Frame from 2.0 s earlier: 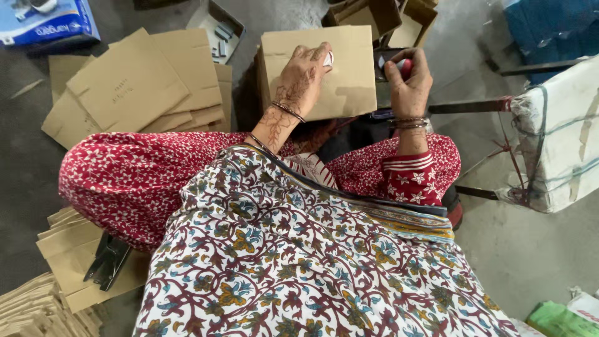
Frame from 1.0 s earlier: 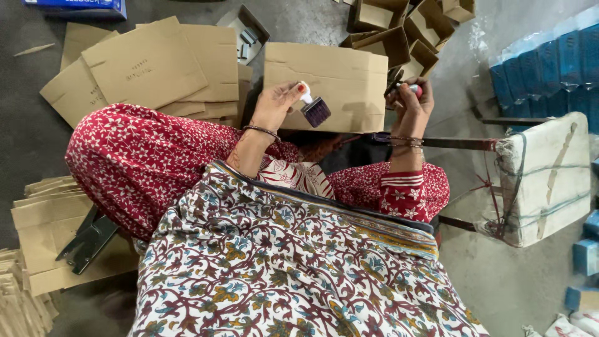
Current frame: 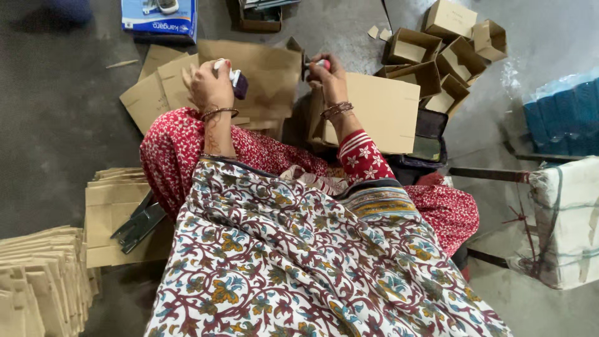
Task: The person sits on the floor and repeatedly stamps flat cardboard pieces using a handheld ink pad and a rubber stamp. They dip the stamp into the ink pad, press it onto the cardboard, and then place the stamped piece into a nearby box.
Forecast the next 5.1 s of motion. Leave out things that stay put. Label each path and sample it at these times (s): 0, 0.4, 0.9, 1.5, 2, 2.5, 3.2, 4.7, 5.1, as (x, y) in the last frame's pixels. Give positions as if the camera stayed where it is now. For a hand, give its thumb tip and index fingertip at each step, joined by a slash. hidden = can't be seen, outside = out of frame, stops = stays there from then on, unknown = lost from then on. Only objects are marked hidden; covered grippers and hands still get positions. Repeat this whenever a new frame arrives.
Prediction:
white-handled rubber stamp: (234, 81) (286, 84) (387, 142) (410, 147) (439, 146) (439, 131) (440, 105) (373, 105) (374, 106)
red-handled rubber stamp: (317, 66) (453, 109) (419, 145) (420, 147) (473, 150) (480, 148) (481, 161) (434, 122) (432, 128)
flat cardboard piece: (251, 79) (230, 90) stops
left hand: (226, 57)/(215, 55) (278, 70)/(273, 65) (389, 147)/(389, 130) (410, 155)/(413, 140) (447, 147)/(459, 136) (451, 143)/(453, 141) (440, 106)/(450, 92) (370, 108)/(377, 96) (368, 109)/(377, 100)
right hand: (309, 55)/(312, 49) (448, 102)/(452, 100) (422, 137)/(426, 134) (418, 136)/(424, 132) (476, 138)/(482, 140) (483, 134)/(488, 136) (486, 151)/(489, 152) (428, 118)/(439, 116) (426, 123)/(436, 122)

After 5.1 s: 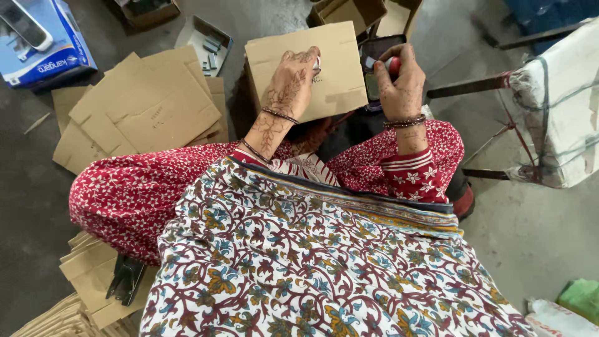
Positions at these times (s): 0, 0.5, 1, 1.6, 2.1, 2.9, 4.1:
white-handled rubber stamp: (316, 64) (274, 98) (288, 100) (235, 86) (189, 92) (239, 91) (301, 50)
red-handled rubber stamp: (387, 66) (370, 54) (382, 47) (336, 6) (316, 25) (310, 88) (393, 65)
flat cardboard piece: (308, 74) (308, 74) (311, 70) (256, 46) (164, 100) stops
left hand: (312, 69)/(317, 56) (259, 81)/(261, 75) (278, 89)/(273, 83) (219, 73)/(215, 68) (177, 83)/(163, 79) (238, 89)/(226, 77) (305, 49)/(296, 32)
right hand: (380, 62)/(390, 56) (363, 52)/(366, 47) (375, 42)/(380, 39) (329, 1)/outside (306, 28)/(311, 19) (314, 87)/(315, 80) (383, 62)/(391, 60)

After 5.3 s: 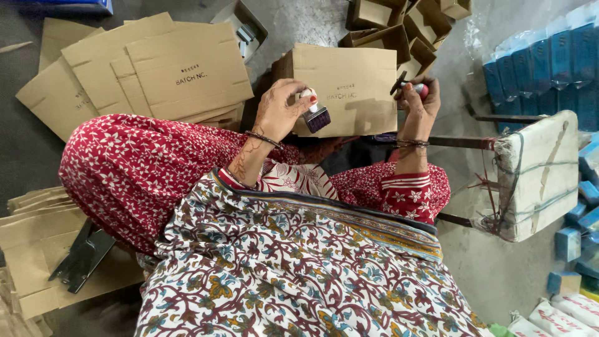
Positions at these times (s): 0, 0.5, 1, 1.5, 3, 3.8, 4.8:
white-handled rubber stamp: (314, 112) (206, 79) (264, 78) (272, 88) (294, 97) (312, 114) (248, 70)
red-handled rubber stamp: (413, 88) (305, 28) (355, 97) (336, 105) (391, 95) (414, 91) (366, 71)
flat cardboard piece: (344, 91) (223, 50) (153, 74) (153, 74) (153, 74) (153, 74) hidden
flat cardboard piece: hidden (340, 93) (340, 93) (340, 93) (340, 93) (346, 92) (179, 75)
left hand: (313, 100)/(304, 88) (195, 57)/(188, 57) (261, 68)/(248, 57) (273, 86)/(264, 71) (287, 75)/(287, 69) (310, 95)/(303, 87) (245, 54)/(232, 42)
right hand: (408, 82)/(414, 80) (297, 24)/(303, 17) (350, 98)/(358, 90) (337, 103)/(342, 99) (385, 90)/(390, 86) (408, 84)/(414, 83) (357, 69)/(367, 65)

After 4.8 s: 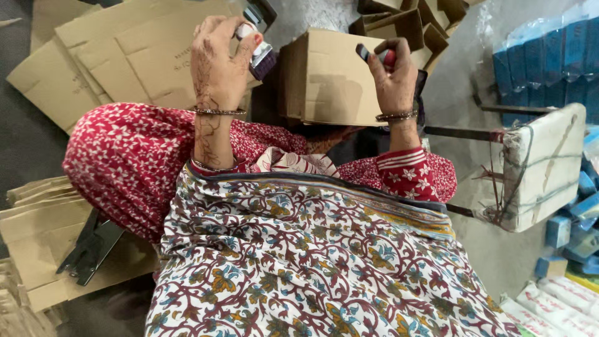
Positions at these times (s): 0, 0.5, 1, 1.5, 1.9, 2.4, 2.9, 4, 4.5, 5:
white-handled rubber stamp: (258, 54) (288, 65) (328, 58) (359, 78) (332, 44) (318, 102) (311, 87) (295, 69) (340, 60) (362, 80)
red-handled rubber stamp: (380, 57) (350, 90) (367, 74) (423, 98) (416, 84) (408, 80) (416, 57) (349, 91) (389, 75) (422, 98)
flat cardboard piece: (351, 79) (351, 79) (351, 79) (351, 79) (351, 79) (353, 77) (343, 53) (190, 49) stops
left hand: (257, 36)/(242, 23) (293, 59)/(283, 47) (334, 57)/(327, 35) (355, 85)/(364, 66) (331, 30)/(321, 17) (319, 85)/(310, 77) (309, 70)/(302, 59) (302, 69)/(290, 54) (346, 62)/(345, 41) (354, 84)/(366, 68)
right hand: (371, 54)/(382, 51) (351, 90)/(355, 84) (367, 78)/(376, 71) (416, 93)/(427, 92) (407, 78)/(414, 74) (401, 75)/(407, 70) (409, 54)/(417, 49) (350, 93)/(355, 85) (383, 73)/(394, 68) (416, 91)/(424, 93)

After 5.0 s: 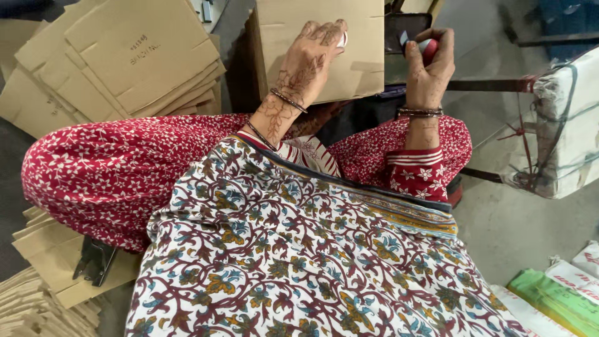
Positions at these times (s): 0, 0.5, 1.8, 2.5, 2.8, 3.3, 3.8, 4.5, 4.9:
white-handled rubber stamp: (342, 39) (291, 7) (274, 53) (235, 50) (242, 54) (283, 20) (337, 37) (281, 77) (294, 79)
red-handled rubber stamp: (421, 47) (404, 39) outside (354, 35) (329, 58) (332, 46) (424, 58) (385, 35) (392, 30)
flat cardboard piece: (322, 51) (322, 51) (295, 19) (74, 48) stops
left hand: (334, 46)/(343, 24) outside (258, 29)/(251, 18) (226, 36)/(215, 22) (240, 47)/(226, 29) (294, 18)/outside (335, 45)/(338, 17) (273, 53)/(268, 46) (291, 63)/(285, 54)
right hand: (413, 40)/(424, 40) (394, 33)/(402, 28) outside (347, 37)/(358, 29) (331, 58)/(333, 47) (333, 43)/(342, 34) (416, 51)/(428, 51) (376, 27)/(383, 23) (382, 24)/(390, 19)

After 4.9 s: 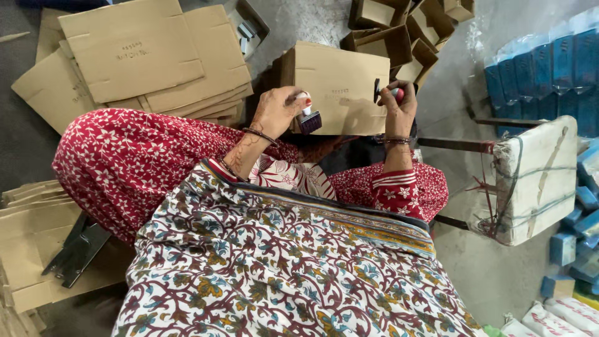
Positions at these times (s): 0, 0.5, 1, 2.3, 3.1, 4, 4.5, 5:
white-handled rubber stamp: (307, 115) (314, 114) (200, 70) (306, 70) (334, 60) (311, 109) (293, 87) (214, 63)
red-handled rubber stamp: (390, 93) (419, 90) (321, 24) (334, 97) (399, 103) (396, 92) (400, 68) (346, 43)
flat cardboard piece: (341, 89) (351, 89) (225, 48) (200, 61) (200, 61) (200, 61) (200, 61) hidden
flat cardboard piece: hidden hidden (341, 91) (341, 91) (341, 91) (342, 88) (325, 63) (186, 54)
left hand: (309, 101)/(303, 94) (312, 98)/(308, 93) (196, 47)/(183, 45) (315, 70)/(309, 48) (344, 46)/(344, 32) (311, 96)/(304, 85) (288, 68)/(282, 57) (205, 43)/(191, 35)
right hand: (383, 86)/(390, 84) (418, 84)/(422, 83) (314, 14)/(320, 11) (339, 95)/(343, 88) (392, 99)/(399, 98) (389, 87)/(395, 84) (393, 63)/(400, 60) (337, 40)/(343, 34)

